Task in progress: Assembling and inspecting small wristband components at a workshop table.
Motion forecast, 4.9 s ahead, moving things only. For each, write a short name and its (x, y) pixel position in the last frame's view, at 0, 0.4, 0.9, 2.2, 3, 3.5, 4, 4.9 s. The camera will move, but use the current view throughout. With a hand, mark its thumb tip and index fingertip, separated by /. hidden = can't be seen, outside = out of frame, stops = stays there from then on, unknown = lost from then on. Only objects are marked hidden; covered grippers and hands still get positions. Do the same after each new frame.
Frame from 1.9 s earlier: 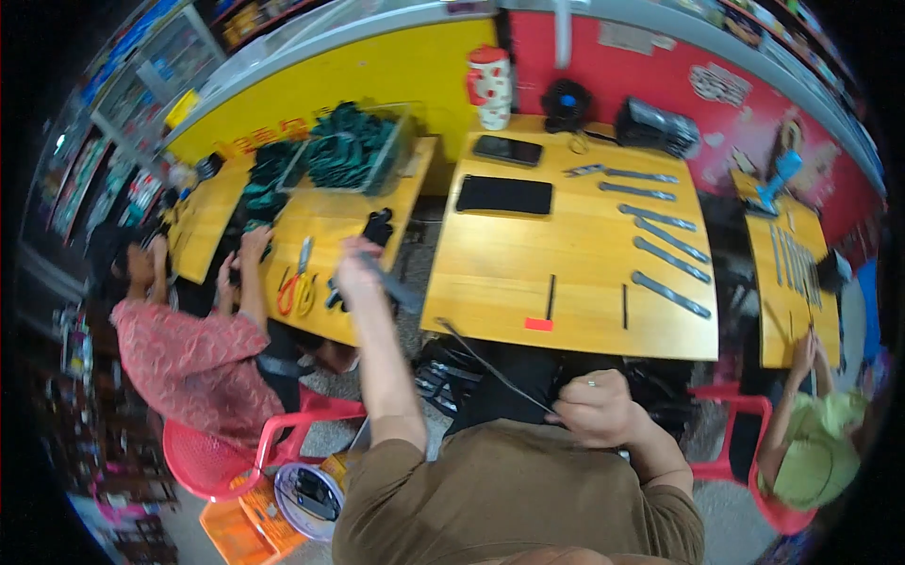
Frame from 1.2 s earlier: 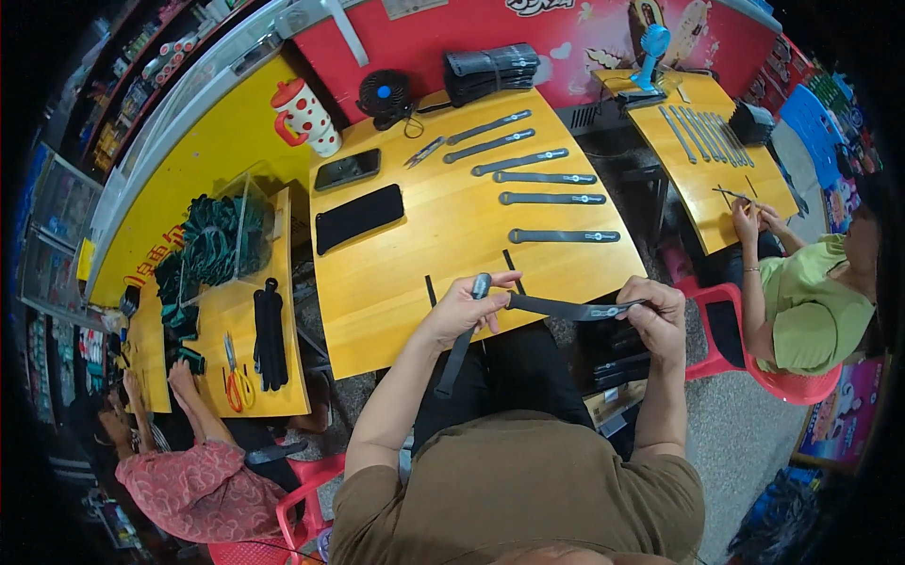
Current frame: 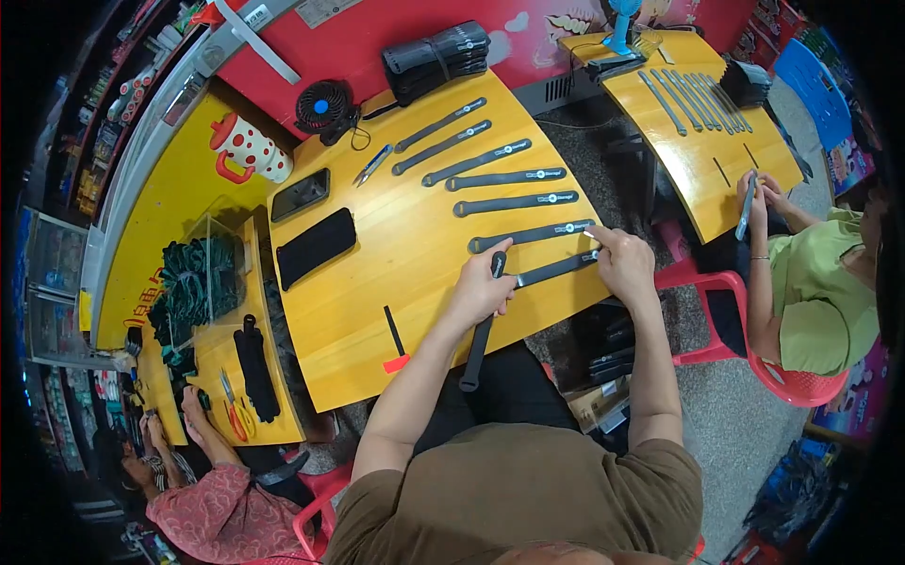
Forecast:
gray hook-and-loop strap: (482, 325) (486, 320) (453, 343) (399, 404) (402, 400) (426, 393) stops
left hand: (515, 281)/(507, 242) (515, 273)/(513, 235) (460, 270)/(467, 270) (383, 354)/(398, 350) (388, 359)/(402, 362) (416, 357)/(427, 367) (421, 376)/(424, 385) (424, 403)/(419, 403)
right hand: (611, 248)/(595, 232) (610, 236)/(601, 219) (606, 232)/(610, 223) (427, 372)/(421, 367) (432, 375)/(421, 365) (448, 372)/(431, 359) (442, 370)/(453, 381) (437, 390)/(425, 376)

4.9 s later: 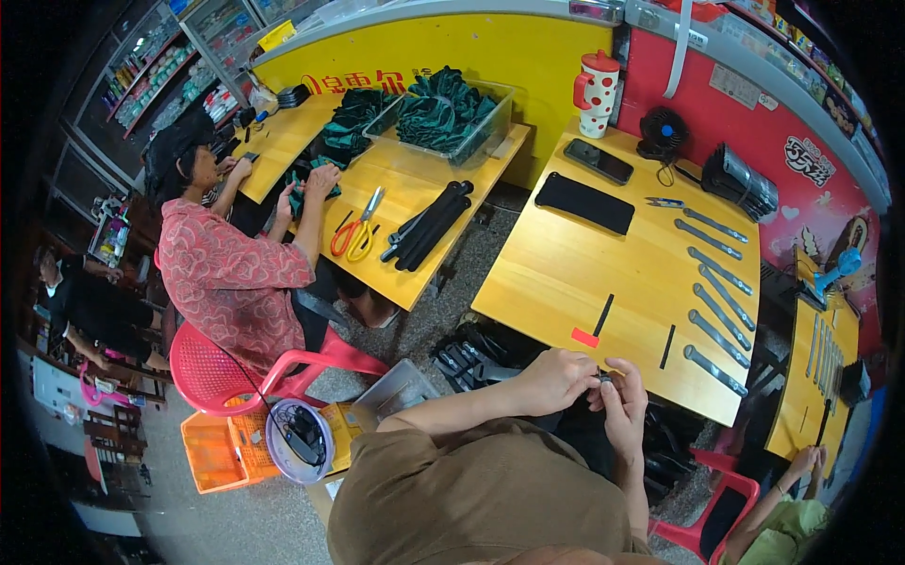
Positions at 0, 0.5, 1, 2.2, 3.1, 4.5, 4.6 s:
gray hook-and-loop strap: (598, 379) (566, 333) (583, 349) (573, 366) (577, 332) (433, 274) (451, 273)
left hand: (593, 383)/(587, 379) (565, 339)/(563, 348) (585, 345)/(594, 347) (594, 335)/(595, 351) (582, 310)/(587, 321) (424, 228)/(443, 238) (453, 240)/(471, 252)
right hand: (606, 382)/(608, 366) (706, 395)/(709, 388) (599, 353)/(604, 337) (583, 364)/(592, 351) (572, 360)/(577, 360) (617, 397)/(625, 398) (616, 393)/(623, 391)

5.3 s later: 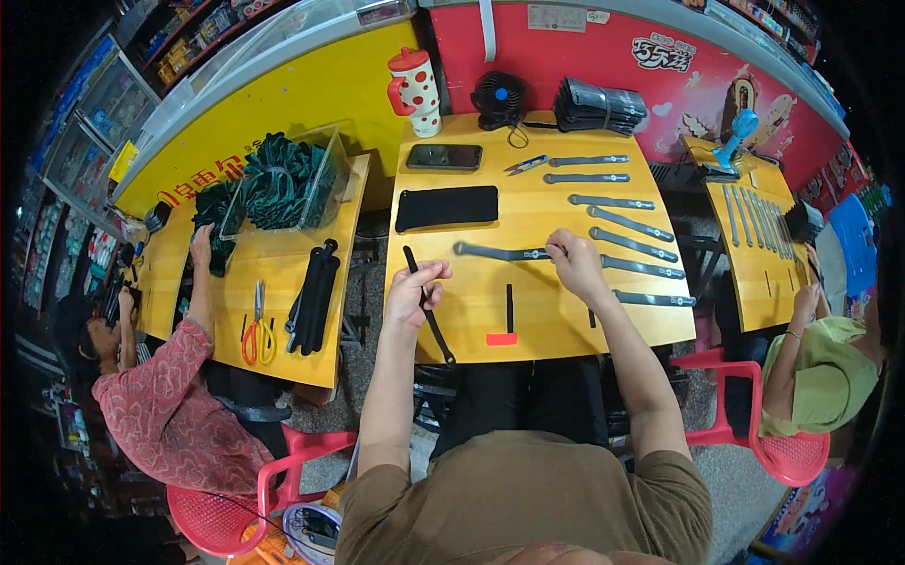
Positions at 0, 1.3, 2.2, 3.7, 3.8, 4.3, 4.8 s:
gray hook-and-loop strap: (427, 307) (489, 378) (492, 379) (506, 364) (504, 365) (505, 361) (512, 376)
left hand: (434, 263)/(443, 264) (485, 327)/(494, 335) (490, 331)/(495, 340) (509, 362)/(500, 371) (507, 365)/(500, 372) (508, 358)/(503, 368) (513, 376)/(508, 384)
right hand: (550, 246)/(552, 247) (517, 348)/(517, 345) (522, 352)/(520, 350) (533, 366)/(534, 364) (534, 366)/(534, 364) (516, 365)/(520, 356) (517, 383)/(514, 355)

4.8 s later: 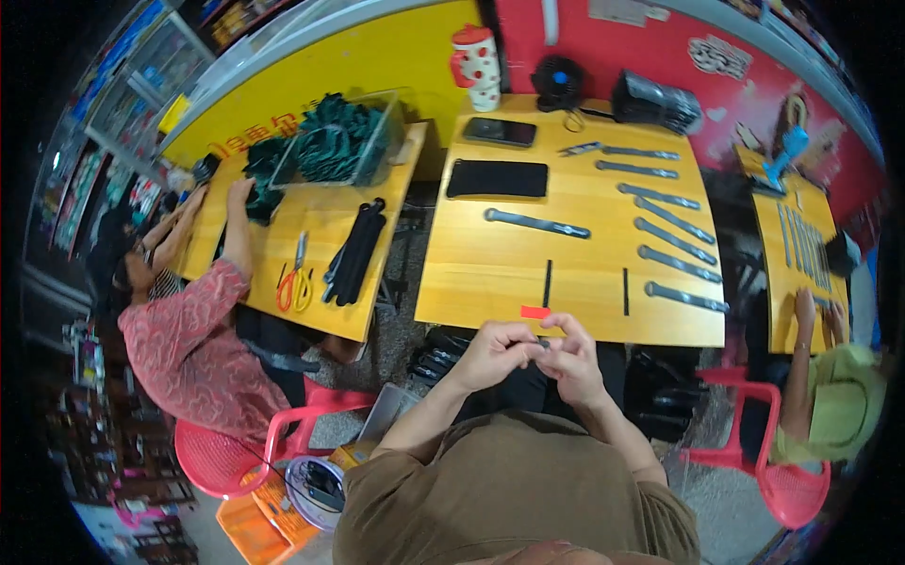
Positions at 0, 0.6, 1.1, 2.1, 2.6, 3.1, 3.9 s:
gray hook-and-loop strap: (539, 345) (509, 320) (515, 333) (515, 330) (467, 304) (344, 297) (457, 272)
gray hook-and-loop strap: hidden hidden hidden hidden (434, 365) (516, 378) (593, 313)
left hand: (539, 348)/(533, 356) (509, 324)/(520, 322) (515, 333)/(528, 322) (511, 313)/(523, 319) (450, 267)/(465, 279) (352, 229)/(360, 235) (547, 347)/(552, 349)
right hand: (542, 355)/(543, 327) (532, 331)/(536, 312) (528, 341)/(526, 326) (522, 335)/(521, 326) (495, 370)/(491, 363) (634, 387)/(644, 385) (640, 337)/(649, 328)

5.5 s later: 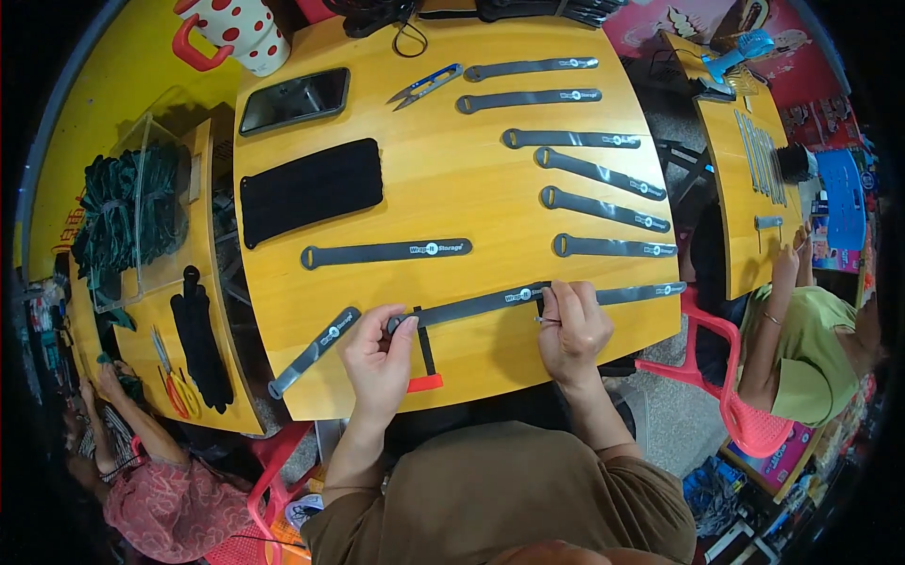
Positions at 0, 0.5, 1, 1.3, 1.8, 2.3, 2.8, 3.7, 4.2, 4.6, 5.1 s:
gray hook-and-loop strap: (386, 253) (386, 253) (386, 253) (386, 253) (386, 253) (386, 253) (386, 253) (384, 281) (465, 360) (474, 421) (479, 404)
gray hook-and-loop strap: (474, 305) (476, 303) (475, 301) (471, 292) (471, 282) (470, 301) stops
left hand: (413, 320)/(404, 309) (416, 318)/(407, 306) (415, 314)/(405, 307) (410, 306)/(406, 305) (348, 515)/(367, 515) unknown
right hand: (552, 294)/(557, 287) (554, 290)/(557, 282) (554, 290)/(554, 286) (549, 290)/(550, 294) (552, 279)/(554, 286) (559, 317)/(562, 321) (481, 266)/(487, 249) (475, 281)/(467, 279) (539, 377)/(527, 380) (570, 394)/(567, 397) (574, 350)/(574, 345)

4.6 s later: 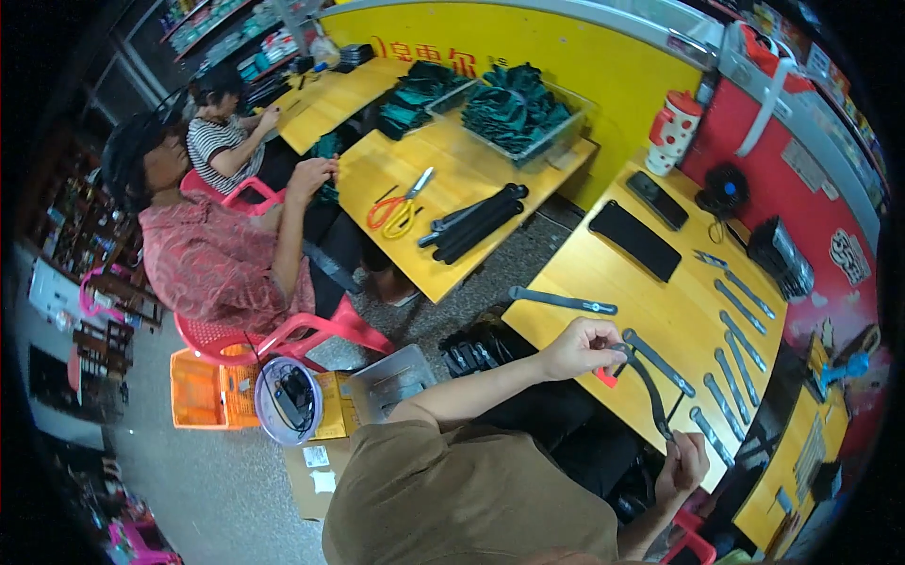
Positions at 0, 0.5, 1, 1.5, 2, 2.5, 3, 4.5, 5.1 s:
gray hook-and-loop strap: (653, 393) (632, 406) (636, 432) (643, 403) (652, 372) stops
left hand: (619, 362)/(618, 358) (600, 383)/(608, 374) (601, 402)/(606, 395) (602, 373)/(605, 367) (609, 343)/(612, 330) stops
right hand: (672, 442)/(677, 436) (675, 434)/(677, 432) (677, 462)/(677, 458) (675, 438)/(685, 434) (685, 408)/(698, 401) stops

